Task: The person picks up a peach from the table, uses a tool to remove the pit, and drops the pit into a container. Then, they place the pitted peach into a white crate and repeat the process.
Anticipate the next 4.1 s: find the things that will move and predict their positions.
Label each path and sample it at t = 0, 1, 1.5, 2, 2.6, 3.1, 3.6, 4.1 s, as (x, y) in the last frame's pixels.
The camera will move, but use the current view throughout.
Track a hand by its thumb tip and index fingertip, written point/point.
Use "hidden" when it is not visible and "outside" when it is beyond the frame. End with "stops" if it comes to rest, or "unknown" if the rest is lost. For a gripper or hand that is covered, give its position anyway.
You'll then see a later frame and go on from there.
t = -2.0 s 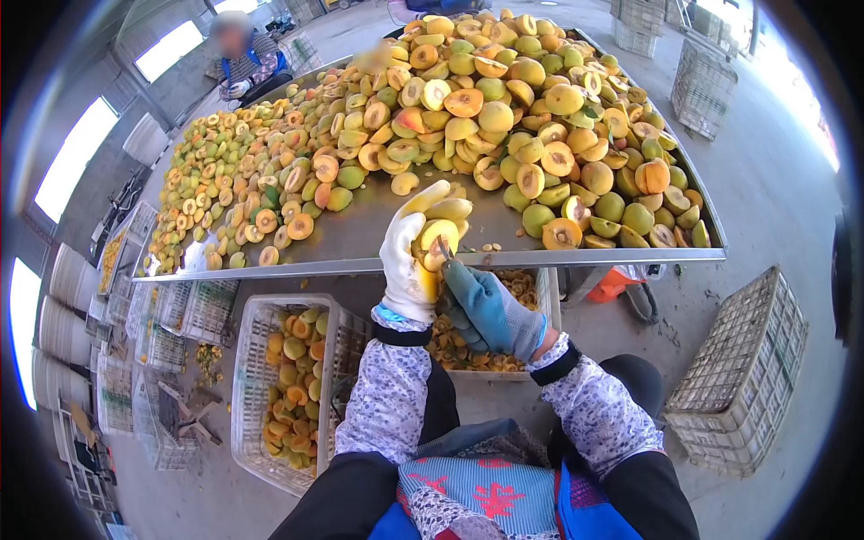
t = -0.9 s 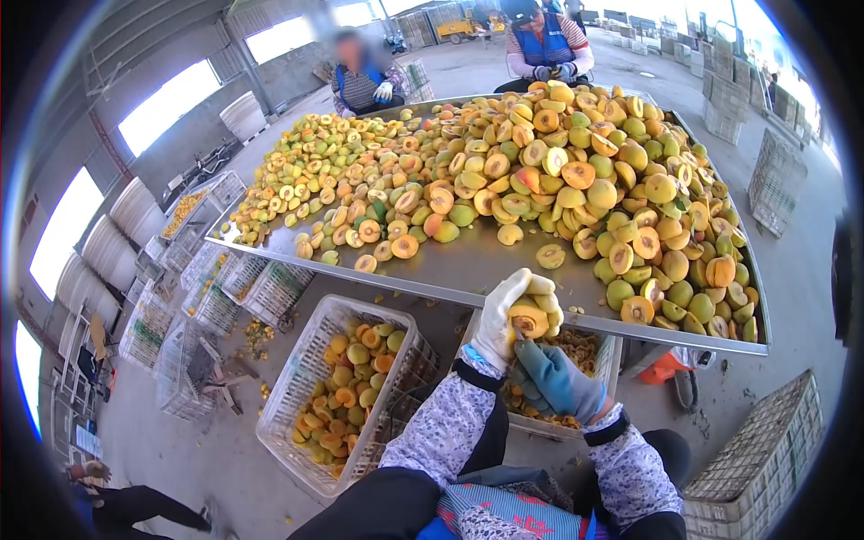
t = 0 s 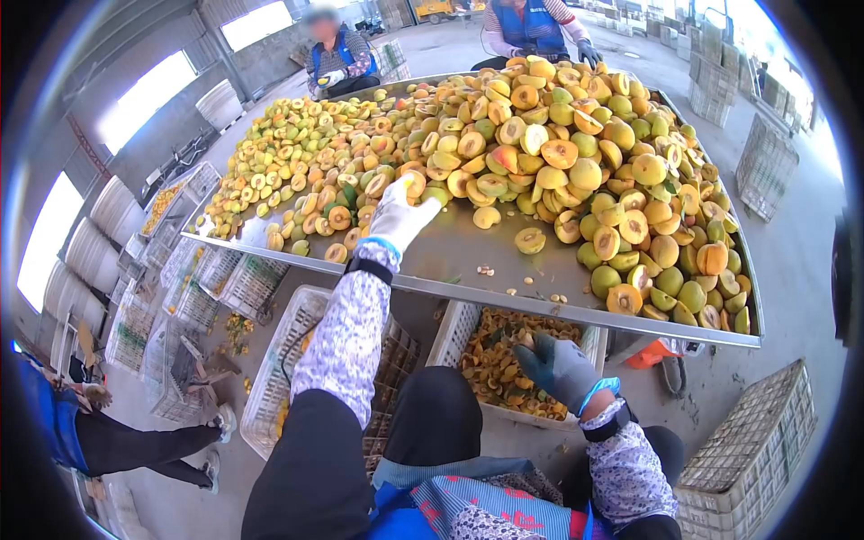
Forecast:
metal pitting tool: (527, 337) hidden hidden hidden (524, 289) (523, 306) (523, 299) (505, 310)
yellow peach half: hidden hidden hidden hidden (512, 269) (520, 290) (525, 285) (505, 295)
left hand: (435, 203)/(405, 178) (503, 239)/(502, 227) (509, 230)/(500, 226) (499, 215)/(490, 208) (479, 232)/(525, 238) (506, 247)/(541, 267) (497, 252)/(531, 248) (479, 259)/(516, 264)
right hand: (521, 351)/(530, 354) (493, 347)/(502, 353) (495, 354)/(505, 361) (506, 347)/(514, 350) (520, 302)/(523, 305) (522, 321)/(526, 317) (525, 308)/(510, 339) (509, 317)/(502, 353)

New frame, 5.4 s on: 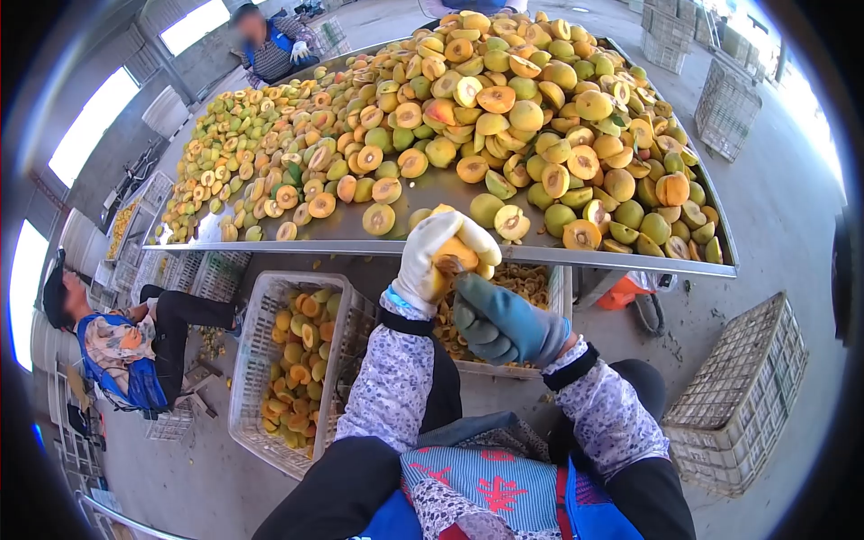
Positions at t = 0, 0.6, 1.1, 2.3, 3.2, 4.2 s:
metal pitting tool: (452, 267) (456, 273) (498, 281) hidden (473, 242) (493, 270)
yellow peach half: (455, 256) (458, 250) (303, 260) hidden hidden hidden
yellow-green peach half: (379, 219) (379, 219) (379, 219) (379, 219) (464, 232) (482, 255)
left hand: (451, 213)/(481, 243) (439, 204)/(468, 220) (311, 247)/(311, 251) (480, 201)/(484, 179) (429, 192)/(471, 190) (462, 211)/(498, 222)
right hand: (462, 279)/(462, 323) (457, 285)/(456, 323) (490, 289)/(502, 296) (517, 225)/(500, 227) (470, 259)/(477, 257) (487, 287)/(489, 276)

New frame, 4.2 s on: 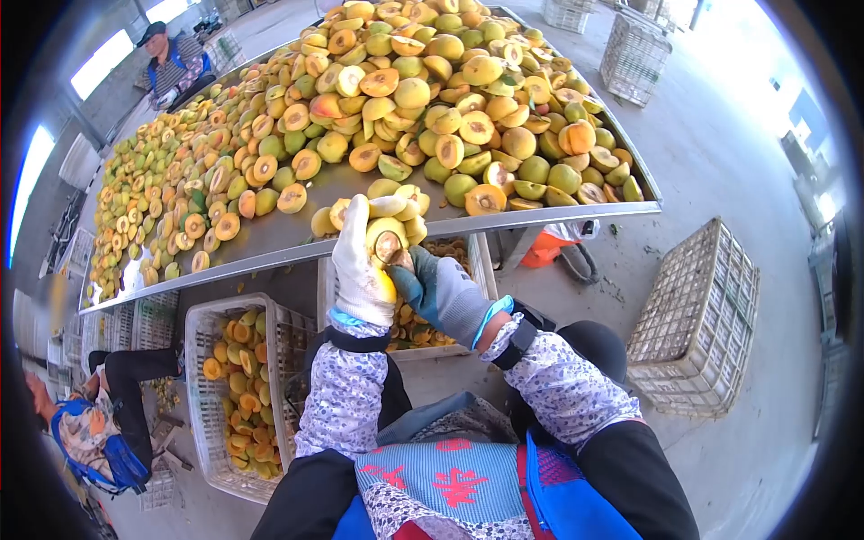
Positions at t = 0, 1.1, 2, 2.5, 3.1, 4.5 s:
metal pitting tool: (396, 254) hidden hidden hidden hidden (363, 247)
yellow-green peach half: (386, 242) (688, 327) (737, 407) (753, 413) (711, 418) hidden
left hand: (351, 202)/(390, 204) (707, 326)/(707, 264) (756, 378)/(739, 380) (753, 423)/(767, 351) (729, 433)/(713, 390) (317, 193)/(301, 179)
right hand: (392, 273)/(393, 261) (645, 306)/(597, 322) (690, 355)/(646, 363) (687, 356)/(645, 355) (604, 359)/(575, 357) (359, 259)/(366, 258)

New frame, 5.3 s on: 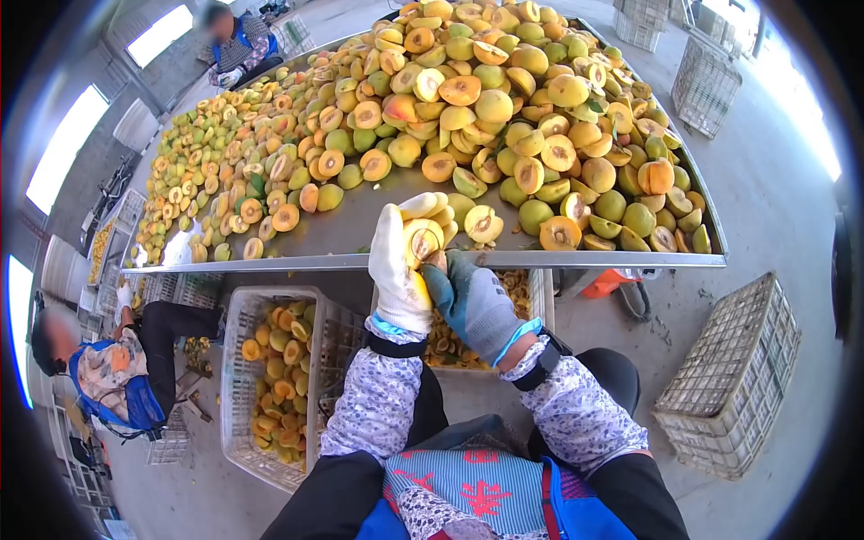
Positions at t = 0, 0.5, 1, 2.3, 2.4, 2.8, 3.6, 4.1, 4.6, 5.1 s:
metal pitting tool: (432, 254) (431, 274) (423, 275) (448, 297) (447, 298) (461, 270) (447, 243) (449, 257) (457, 264) (456, 264)
yellow peach half: (423, 242) (421, 255) (426, 262) hidden hidden hidden hidden hidden hidden hidden
yellow peach half: (415, 228) (415, 228) (415, 228) (415, 228) (415, 228) (424, 222) (436, 229) (440, 243) (451, 250) (454, 244)
left hand: (381, 210)/(424, 200) (389, 207)/(436, 221) (391, 208)/(439, 240) (300, 245)/(285, 240) (368, 211)/(344, 202) (432, 229)/(418, 214) (402, 197)/(445, 190) (427, 216)/(449, 212) (431, 215)/(462, 218) (438, 206)/(472, 212)
right hand: (429, 273)/(436, 271) (424, 289)/(424, 293) (428, 288)/(431, 336) (447, 312)/(460, 309) (447, 311)/(460, 307) (456, 280)/(467, 276) (443, 259)/(446, 258) (442, 273)/(449, 278) (453, 279)/(457, 273) (452, 275)/(441, 291)

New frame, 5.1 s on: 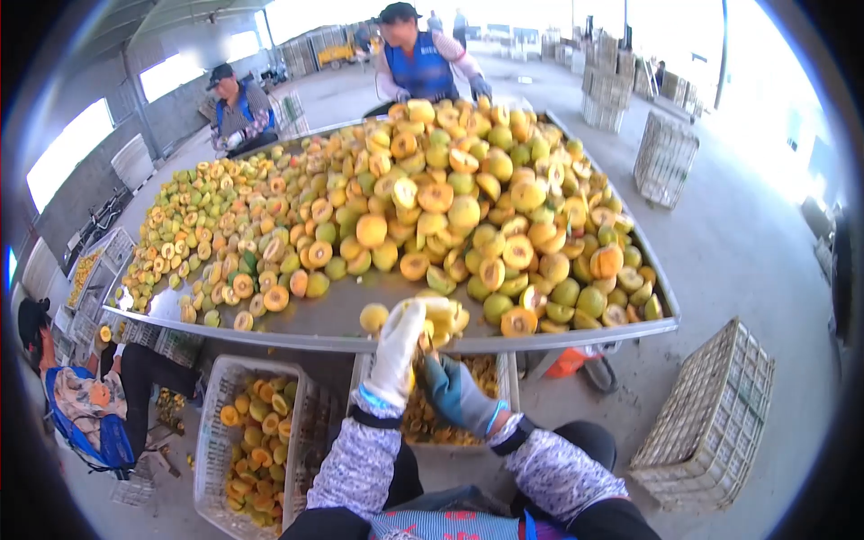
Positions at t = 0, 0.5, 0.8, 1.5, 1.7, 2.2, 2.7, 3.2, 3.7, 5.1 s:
metal pitting tool: (428, 350) hidden hidden hidden hidden hidden hidden hidden hidden (438, 369)
yellow peach half: (427, 332) (417, 324) (426, 322) (423, 319) (427, 319) (430, 317) (427, 316) (423, 315) (424, 332) hidden
left hand: (414, 302)/(441, 306) (398, 296)/(434, 294) (410, 299)/(438, 298) (405, 296)/(427, 291) (407, 293)/(429, 293) (416, 295)/(436, 291) (414, 294)/(437, 288) (419, 296)/(437, 288) (418, 298)/(446, 302) (386, 312)/(370, 300)
right hand: (425, 359)/(415, 372) (422, 349)/(418, 389) (425, 350)/(420, 387) (428, 351)/(418, 384) (427, 352)/(418, 381) (430, 343)/(422, 377) (430, 341)/(426, 379) (429, 347)/(417, 381) (418, 362)/(421, 391) (442, 358)/(432, 398)

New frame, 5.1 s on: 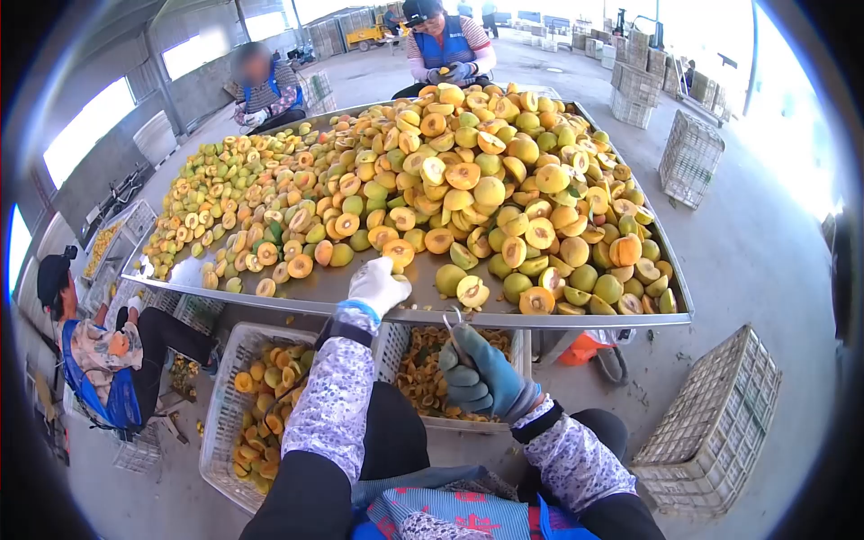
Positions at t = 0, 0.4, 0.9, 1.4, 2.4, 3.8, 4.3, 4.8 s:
metal pitting tool: (456, 337) (454, 301) (439, 306) (434, 312) (422, 327) (460, 314) (457, 293) (431, 310)
yellow peach half: (400, 282) (409, 279) (431, 293) (443, 312) (417, 313) hidden hidden hidden
orange peach half: (398, 252) (398, 252) (398, 252) (398, 252) (398, 252) (421, 287) (432, 295) (423, 300)
left hand: (409, 283)/(393, 271) (385, 257)/(414, 249) (402, 264)/(430, 267) (440, 276)/(451, 311) (401, 263)/(417, 295) (436, 293)/(418, 268) (405, 269)/(432, 258) (394, 272)/(416, 268)
right hand: (461, 327)/(449, 365) (456, 313)/(442, 345) (435, 318)/(435, 318) (431, 332)/(432, 360) (427, 339)/(427, 377) (450, 324)/(450, 331) (453, 309)/(458, 312) (425, 323)/(431, 328)

